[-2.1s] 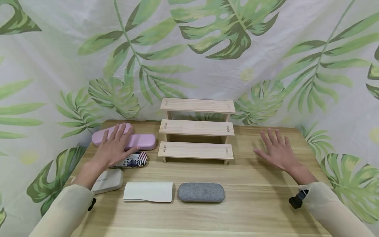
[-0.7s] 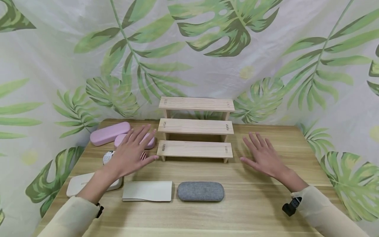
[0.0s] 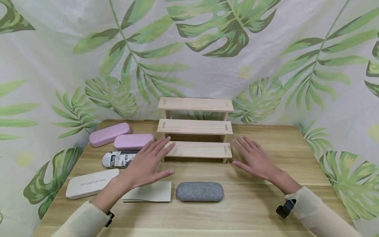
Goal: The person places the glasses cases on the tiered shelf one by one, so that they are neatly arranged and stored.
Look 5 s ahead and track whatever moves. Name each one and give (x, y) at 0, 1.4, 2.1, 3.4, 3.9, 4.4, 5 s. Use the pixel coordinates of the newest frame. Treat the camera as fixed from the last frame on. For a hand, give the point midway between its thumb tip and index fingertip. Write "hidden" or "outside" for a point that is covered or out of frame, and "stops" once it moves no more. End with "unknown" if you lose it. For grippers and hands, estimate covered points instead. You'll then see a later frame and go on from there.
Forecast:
gray felt glasses case: (200, 192) (200, 192) (200, 192) (200, 191) (199, 181) (197, 164) (197, 142)
left hand: (168, 157) (195, 184) (196, 189) (195, 189) (193, 179) (191, 163) (190, 142)
right hand: (226, 151) (217, 154) stops

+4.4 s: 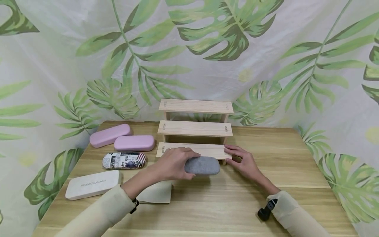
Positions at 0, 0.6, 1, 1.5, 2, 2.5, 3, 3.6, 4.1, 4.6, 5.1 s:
gray felt glasses case: (197, 165) (197, 144) (198, 131) (203, 117) (208, 108) (212, 105) (215, 105) (217, 104) stops
left hand: (191, 165) (190, 144) (191, 131) (196, 118) (201, 109) (206, 106) (209, 106) (211, 104) stops

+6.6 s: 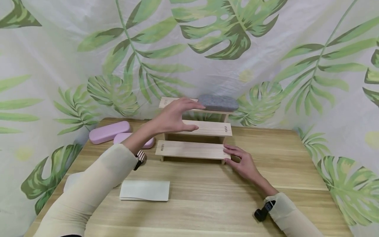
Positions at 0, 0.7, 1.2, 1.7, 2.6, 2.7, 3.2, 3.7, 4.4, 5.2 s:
white folding glasses case with flap: (145, 191) (145, 191) (145, 191) (145, 191) (145, 191) (145, 191) (145, 191) (153, 187) (151, 188) (156, 176)
left hand: (194, 118) (180, 137) (171, 150) (161, 161) (152, 181) (150, 183) (147, 189) (146, 190) (145, 188) (146, 178)

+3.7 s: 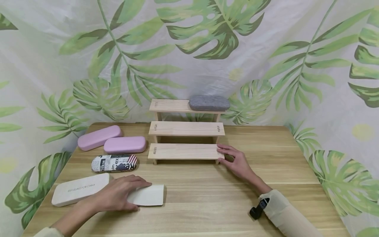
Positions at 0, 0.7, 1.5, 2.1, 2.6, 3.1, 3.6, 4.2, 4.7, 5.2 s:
white folding glasses case with flap: (139, 196) (138, 195) (138, 184) (138, 171) (137, 157) (138, 143) (140, 132) (144, 116) (150, 109) (156, 104)
left hand: (139, 195) (138, 193) (138, 183) (136, 170) (134, 156) (134, 143) (136, 132) (139, 117) (146, 110) (151, 105)

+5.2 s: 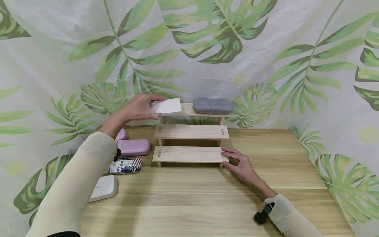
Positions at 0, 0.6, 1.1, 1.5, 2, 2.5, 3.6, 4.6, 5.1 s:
white folding glasses case with flap: (160, 107) (165, 106) (167, 107) (169, 107) stops
left hand: (156, 108) (161, 107) (164, 108) (165, 107) (167, 107) (167, 106) (167, 105) (148, 109) (136, 119)

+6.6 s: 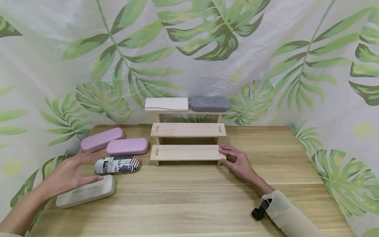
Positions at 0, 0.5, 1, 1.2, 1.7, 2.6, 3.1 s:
cream hard glasses case with lettering: (86, 192) (86, 192) (86, 192) (86, 192) (89, 191) (92, 188) (95, 186)
left hand: (100, 167) (95, 180) (92, 185) (92, 186) (93, 187) (93, 187) (97, 183)

